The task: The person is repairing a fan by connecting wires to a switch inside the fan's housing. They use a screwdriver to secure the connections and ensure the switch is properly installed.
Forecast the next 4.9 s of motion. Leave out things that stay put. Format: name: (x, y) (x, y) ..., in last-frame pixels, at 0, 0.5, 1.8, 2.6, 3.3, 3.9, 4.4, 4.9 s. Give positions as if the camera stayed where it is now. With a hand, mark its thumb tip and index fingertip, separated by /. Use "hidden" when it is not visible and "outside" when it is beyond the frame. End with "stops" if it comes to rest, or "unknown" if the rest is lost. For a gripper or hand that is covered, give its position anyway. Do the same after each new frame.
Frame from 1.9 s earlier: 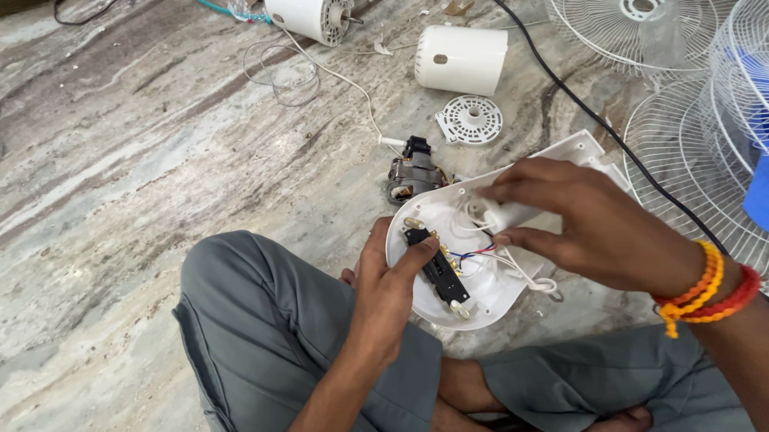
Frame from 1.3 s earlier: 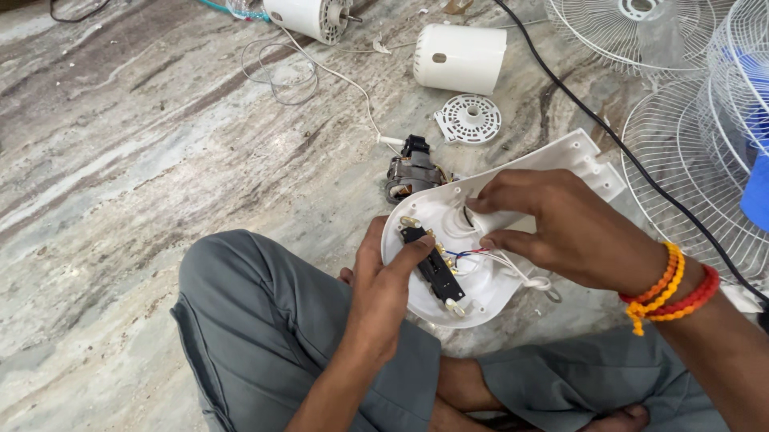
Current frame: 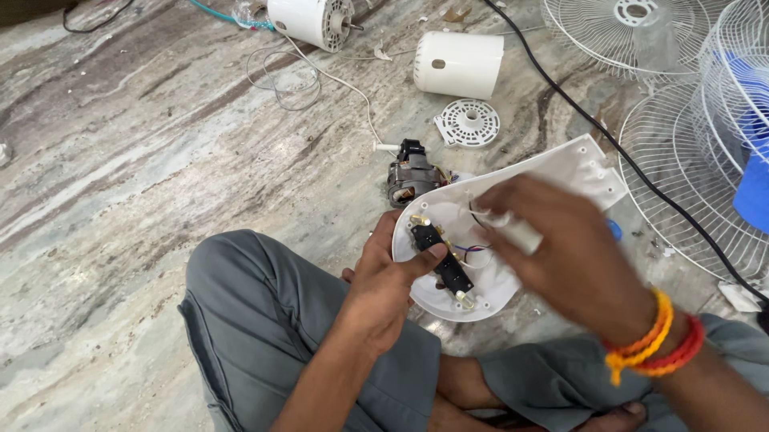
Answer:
white plastic fan housing: (499, 230) (514, 215) (522, 211) (528, 216) (534, 221) (518, 211) (519, 209) (526, 208)
black push-button switch: (442, 259) (449, 247) (457, 238) (470, 243) (496, 264) (489, 251) (485, 263) (493, 255)
left hand: (444, 247)/(431, 216) (447, 249)/(441, 200) (419, 212)/(442, 191) (434, 219)/(451, 200) (465, 274)/(453, 199) (467, 286)/(444, 213) (463, 286)/(449, 211) (478, 288)/(468, 223)
right hand: (475, 241)/(482, 210) (447, 272)/(447, 235) (441, 251)/(449, 207) (455, 247)/(468, 215) (471, 246)/(484, 223) (511, 222)/(520, 222) (520, 276)/(484, 244) (507, 267)/(485, 236)

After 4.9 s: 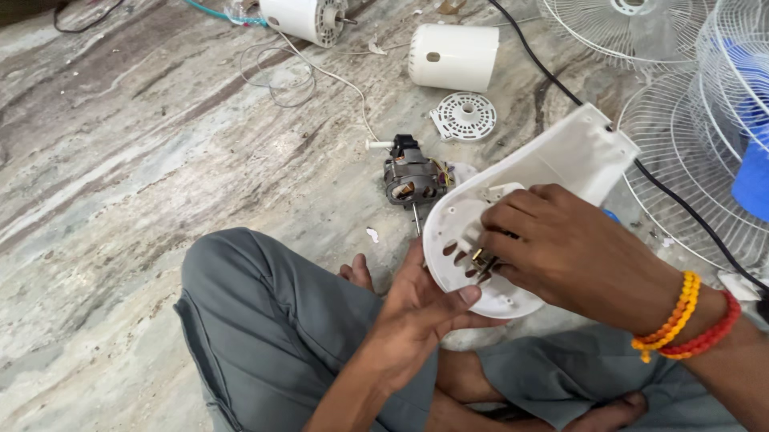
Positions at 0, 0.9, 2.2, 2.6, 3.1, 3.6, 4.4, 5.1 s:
white plastic fan housing: (519, 210) (514, 226) (458, 163) (469, 181) (462, 168) (465, 159) (436, 154) (441, 179)
black push-button switch: (487, 258) (580, 181) (541, 185) (511, 164) (481, 126) (462, 119) (429, 125) (436, 143)
left hand: (472, 291)/(462, 226) (458, 291)/(450, 247) (375, 108)/(380, 73) (424, 76)/(455, 48) (444, 51)/(465, 40) (412, 51)/(433, 41) (370, 54)/(398, 44) (382, 68)/(406, 55)
right hand: (501, 270)/(478, 239) (574, 209)/(590, 162) (527, 218)/(551, 171) (500, 198)/(515, 150) (480, 153)/(489, 111) (432, 268)/(454, 264) (487, 275)/(495, 243) (490, 179)/(493, 158)

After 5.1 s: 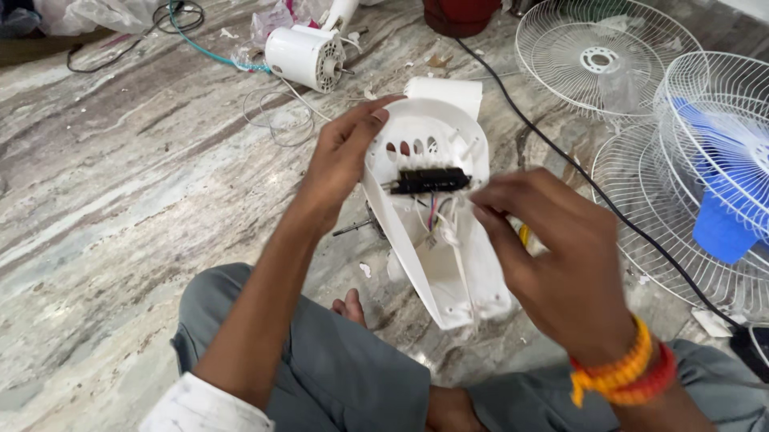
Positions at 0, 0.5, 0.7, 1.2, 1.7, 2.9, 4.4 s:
white plastic fan housing: (435, 214) (446, 240) (445, 242) (449, 243) (447, 243) (449, 262) (443, 270)
left hand: (382, 114)/(402, 103) (395, 133)/(423, 126) (394, 132)/(427, 127) (397, 136)/(424, 129) (395, 134)/(424, 127) (406, 146)/(440, 143) (414, 173)/(446, 149)
right hand: (482, 217)/(486, 198) (449, 213)/(434, 180) (449, 191)/(431, 166) (478, 182)/(431, 155) (484, 189)/(427, 156) (494, 200)/(431, 168) (423, 204)/(424, 188)

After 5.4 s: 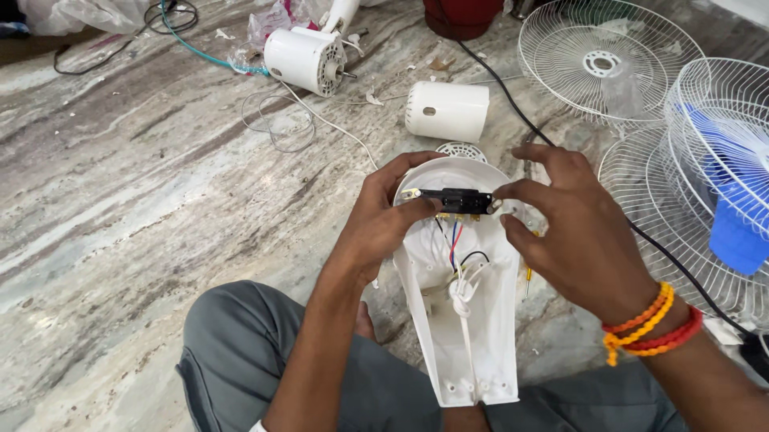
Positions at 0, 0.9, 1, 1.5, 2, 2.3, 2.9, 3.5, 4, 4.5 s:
white plastic fan housing: (459, 276) (465, 275) (469, 275) (479, 272) (481, 274) (480, 277) (481, 294) (488, 311) stops
black push-button switch: (457, 200) (461, 200) (462, 198) (465, 195) (465, 196) (463, 200) (472, 216) (462, 235) (466, 234) (469, 236)
left hand: (435, 211)/(443, 162) (440, 208)/(445, 161) (440, 209)/(444, 162) (448, 203)/(442, 166) (446, 194)/(435, 161) (438, 171)/(447, 163) (456, 183)/(452, 178) (471, 204)/(470, 185) (468, 203)/(472, 185) (477, 205)/(477, 186)
right hand: (504, 225)/(503, 196) (500, 219)/(505, 198) (497, 217)/(504, 195) (498, 214)/(509, 198) (494, 218)/(509, 187) (489, 224)/(491, 183) (489, 244)/(481, 202) (495, 251)/(479, 206) (507, 235)/(493, 209) (501, 241)/(496, 210)

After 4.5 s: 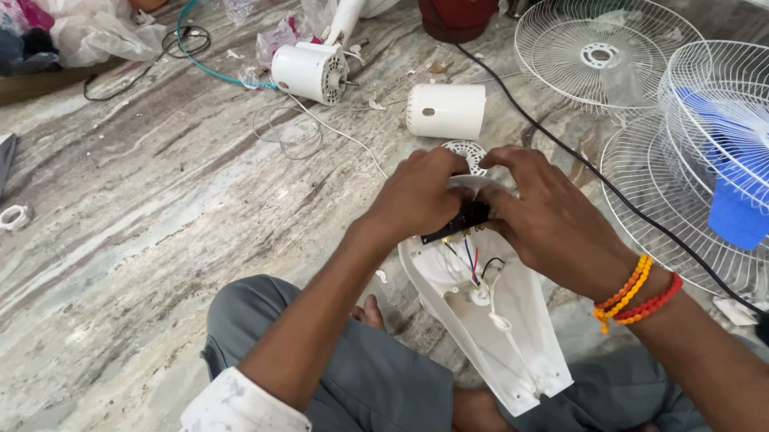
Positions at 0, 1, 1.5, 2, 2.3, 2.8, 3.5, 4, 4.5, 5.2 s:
black push-button switch: (459, 222) (462, 231) (459, 233) (458, 232) (457, 231) (456, 231) (438, 235) (439, 228) (455, 225) (453, 218)
left hand: (466, 194)/(466, 175) (491, 167)/(494, 199) (486, 229)/(500, 203) (486, 226)/(498, 203) (483, 222)/(495, 194) (483, 208)/(497, 193) (461, 211)/(494, 193) (474, 201)/(494, 197) (477, 213)/(492, 200) (473, 223)/(492, 194)
right hand: (488, 224)/(480, 194) (510, 234)/(512, 210) (500, 230)/(501, 208) (501, 231)/(490, 194) (497, 231)/(490, 201) (496, 234)/(496, 206) (443, 260)/(440, 240) (434, 257)/(440, 246) (509, 219)/(512, 201) (484, 218)/(490, 199)

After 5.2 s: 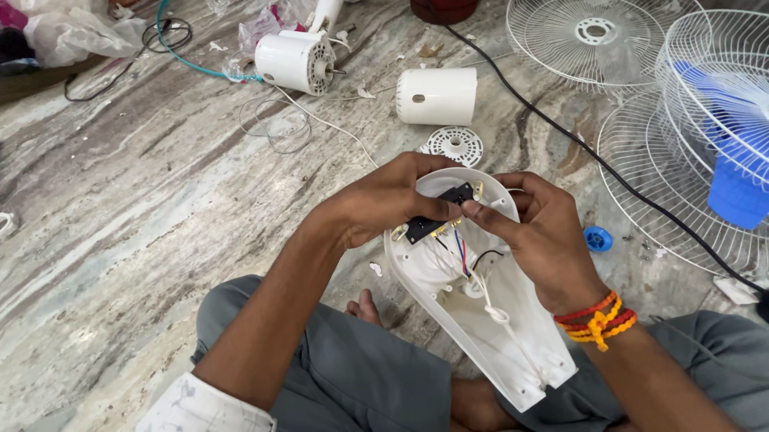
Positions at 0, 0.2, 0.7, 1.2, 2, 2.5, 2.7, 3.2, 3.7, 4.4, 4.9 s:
white plastic fan housing: (475, 283) (473, 278) (474, 270) (491, 261) (492, 255) (493, 261) (493, 265) (494, 276) (495, 284) stops
black push-button switch: (439, 212) (444, 200) (451, 191) (476, 179) (482, 178) (482, 183) (484, 186) (486, 194) (488, 199) stops
small metal screw: hidden hidden hidden hidden hidden hidden (590, 209) (530, 184) (523, 189) (526, 195) (525, 196)
left hand: (458, 217)/(478, 186) (450, 213)/(448, 180) (455, 208)/(451, 173) (476, 198)/(474, 163) (483, 195)/(479, 163) (483, 200)/(482, 165) (484, 205)/(485, 169) (491, 212)/(487, 171) (489, 221)/(487, 179) stops
right hand: (471, 211)/(477, 190) (474, 203)/(481, 185) (568, 187)/(558, 185) (628, 241)/(620, 237) (618, 250)/(614, 245) (615, 235)/(616, 229) (600, 213)/(599, 199) (545, 195)/(542, 180) (539, 201)/(533, 188) (544, 206)/(538, 190) (543, 203)/(530, 191)

